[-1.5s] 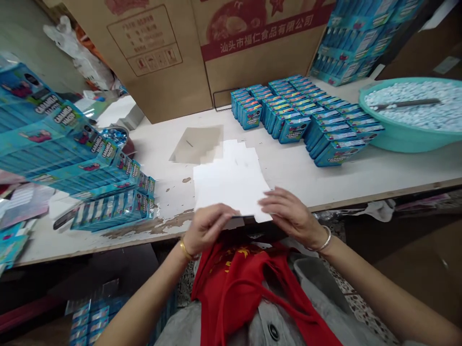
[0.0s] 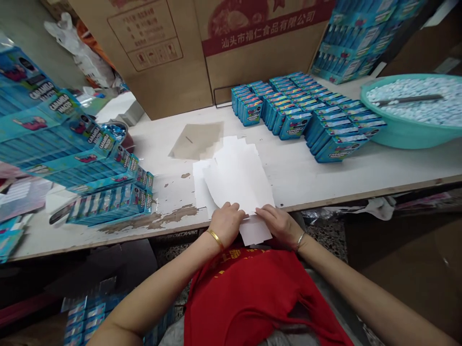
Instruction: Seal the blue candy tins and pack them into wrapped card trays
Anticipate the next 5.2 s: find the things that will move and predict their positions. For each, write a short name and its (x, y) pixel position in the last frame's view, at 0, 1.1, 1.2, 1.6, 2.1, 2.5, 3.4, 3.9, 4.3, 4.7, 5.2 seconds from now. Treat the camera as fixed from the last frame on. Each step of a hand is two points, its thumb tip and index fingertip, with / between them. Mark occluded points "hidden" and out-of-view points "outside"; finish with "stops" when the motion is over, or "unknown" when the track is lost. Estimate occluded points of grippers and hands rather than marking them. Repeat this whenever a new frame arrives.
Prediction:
white and blue folding card tray: (238, 187) (239, 176) (241, 175) (239, 175) (239, 171) (240, 171) (248, 195) (248, 196) (254, 182) (254, 180) (255, 175)
left hand: (245, 217)/(241, 221) (242, 203)/(242, 191) (234, 206)/(226, 183) (245, 223)/(230, 193) (249, 208)/(257, 187) (247, 212)/(251, 204) (237, 177)/(237, 177) (240, 178)/(243, 181) (245, 193)/(250, 182) (247, 191)/(243, 188) (242, 186)/(245, 184)
right hand: (265, 216)/(252, 212) (262, 217)/(249, 204) (261, 217)/(248, 203) (253, 211)/(244, 200) (256, 208)/(248, 205) (256, 202)/(275, 176) (267, 187)/(265, 185) (268, 183)/(264, 185) (268, 169)/(264, 172) (266, 191)/(260, 181) (262, 189)/(259, 180)

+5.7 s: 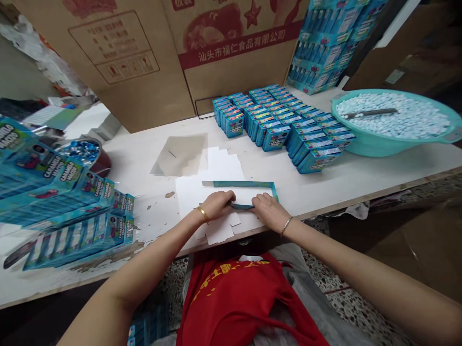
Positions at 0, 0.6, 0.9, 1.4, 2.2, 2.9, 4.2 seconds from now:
left hand: (231, 207)/(234, 203) (236, 205)/(236, 203) (237, 204)/(236, 205) (226, 201)/(223, 183) (241, 231)/(240, 232) (247, 214)/(246, 203) (254, 227)/(247, 226)
right hand: (251, 208)/(254, 206) (248, 209)/(255, 209) (247, 210)/(256, 210) (241, 227)/(238, 211) (268, 232)/(254, 225) (258, 226)/(256, 212) (253, 206)/(254, 183)

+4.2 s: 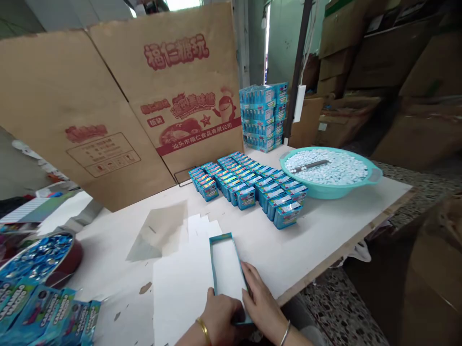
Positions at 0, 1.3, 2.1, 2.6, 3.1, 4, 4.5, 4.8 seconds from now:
white and blue folding card tray: (227, 271) (235, 246) (235, 248) (235, 243) (236, 237) (237, 244) stops
bunch of three blue candy tins: (208, 188) (208, 192) (232, 216) stops
bunch of three blue candy tins: (199, 177) (199, 177) (199, 177) (201, 179) (222, 240) (236, 248) stops
left hand: (251, 334)/(243, 333) (211, 197)/(198, 176) (227, 210)/(223, 179) (203, 183)/(197, 164) (220, 258)/(207, 202) (230, 244)/(226, 219) (166, 237)/(165, 240) (159, 232)/(158, 237)
right hand: (247, 292)/(241, 261) (251, 251)/(244, 233) (246, 248)/(244, 232) unknown

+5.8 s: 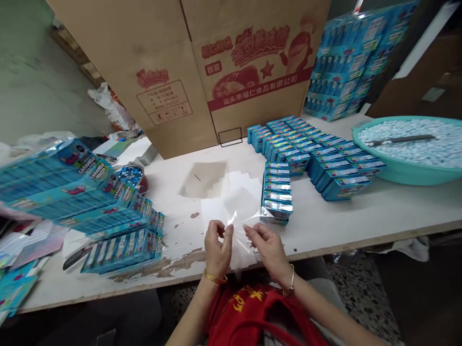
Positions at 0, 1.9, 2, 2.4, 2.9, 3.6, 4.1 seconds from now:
white and blue folding card tray: (276, 199) (262, 198) (243, 211) (195, 274) (226, 274) (230, 266) (230, 263)
bunch of three blue candy tins: (277, 175) (258, 171) (236, 180) (192, 233) (232, 240) (237, 231) (235, 228)
bunch of three blue candy tins: (277, 199) (257, 206) (235, 222) (182, 295) (216, 293) (223, 285) (222, 277)
clear plastic wrapping bag: (240, 219) (289, 202) (269, 197) (242, 205) (237, 203) (244, 199) (242, 199)
left hand: (232, 227)/(228, 232) (249, 188)/(258, 190) (223, 200)/(234, 202) (170, 261)/(183, 258) (212, 260)/(219, 240) (218, 252)/(224, 234) (222, 246)/(228, 234)
right hand: (244, 226)/(249, 241) (303, 208)/(292, 189) (284, 202)/(271, 185) (249, 230)/(242, 218) (244, 219)/(241, 223) (246, 214)/(240, 216) (249, 212)/(245, 212)

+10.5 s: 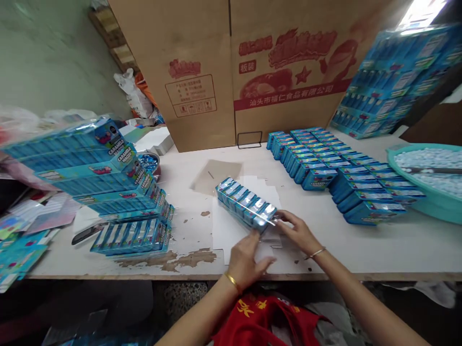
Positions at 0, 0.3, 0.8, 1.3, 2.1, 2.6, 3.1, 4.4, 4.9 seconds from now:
white and blue folding card tray: (245, 211) (251, 209) (248, 208) (248, 203) (124, 260) (111, 244) (114, 232) hidden hidden
bunch of three blue candy tins: (232, 194) (236, 195) (233, 194) (235, 190) (79, 257) (83, 239) (93, 226) hidden hidden
bunch of three blue candy tins: (260, 212) (268, 209) (265, 208) (265, 204) (153, 239) (130, 229) (135, 220) hidden hidden
clear plastic wrapping bag: (247, 205) (252, 202) (249, 201) (249, 197) (121, 248) (109, 234) (114, 223) hidden hidden
left hand: (273, 258)/(265, 234) (231, 191)/(220, 182) (214, 186)/(211, 195) (224, 185)/(217, 190) (63, 254)/(53, 263) (72, 231)/(67, 237) (238, 283)/(237, 248) unknown
right hand: (274, 223)/(273, 215) (298, 208)/(288, 216) (282, 206)/(283, 216) (282, 201)/(285, 213) (164, 240)/(177, 245) (128, 224)/(142, 231) (263, 234)/(261, 222) unknown

